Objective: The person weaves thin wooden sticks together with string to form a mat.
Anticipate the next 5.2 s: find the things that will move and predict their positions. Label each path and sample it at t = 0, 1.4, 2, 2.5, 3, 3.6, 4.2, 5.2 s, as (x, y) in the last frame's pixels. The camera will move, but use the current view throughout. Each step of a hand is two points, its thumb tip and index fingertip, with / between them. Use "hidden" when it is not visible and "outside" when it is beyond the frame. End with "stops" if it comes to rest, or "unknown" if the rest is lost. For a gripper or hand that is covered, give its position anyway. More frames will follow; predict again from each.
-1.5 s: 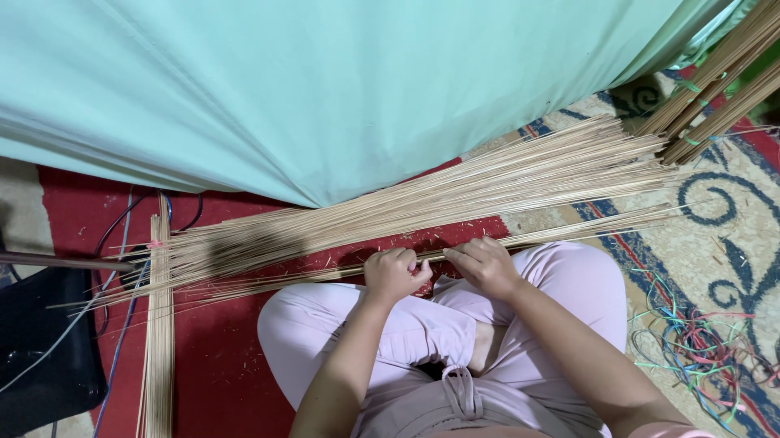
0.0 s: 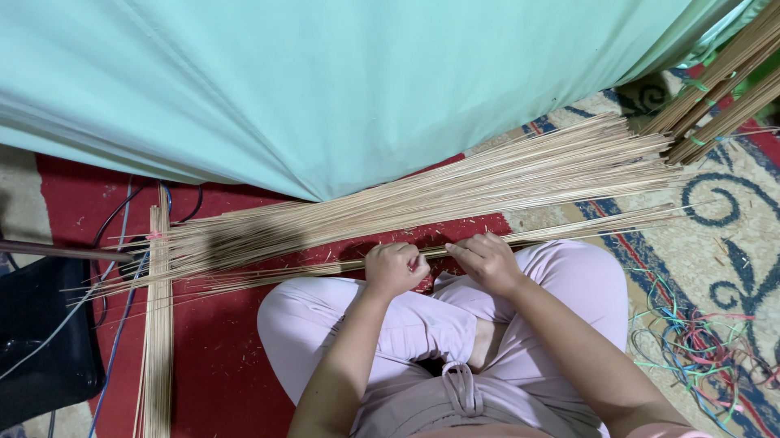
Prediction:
left hand: (420, 259)/(410, 267) (410, 253)/(396, 256) (407, 253)/(395, 259) (406, 251)/(398, 256) (405, 251)/(399, 255) (405, 252)/(402, 252) (403, 250)/(405, 251) (381, 238)/(380, 239)
right hand: (454, 252)/(450, 249) (463, 242)/(460, 241) (465, 243)/(462, 241) stops

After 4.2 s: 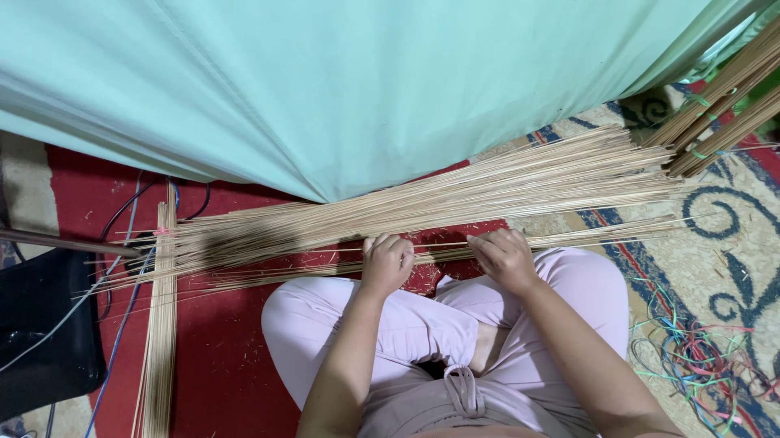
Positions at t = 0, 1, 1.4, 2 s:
single thin wooden stick: (440, 245) (438, 244) (447, 249) (455, 229)
left hand: (408, 252)/(410, 252) (386, 240)/(385, 240) (425, 258)/(422, 255) (399, 238)/(387, 248)
right hand: (473, 245)/(472, 243) (473, 246)/(473, 244) (468, 246)/(464, 245) (509, 227)/(502, 222)

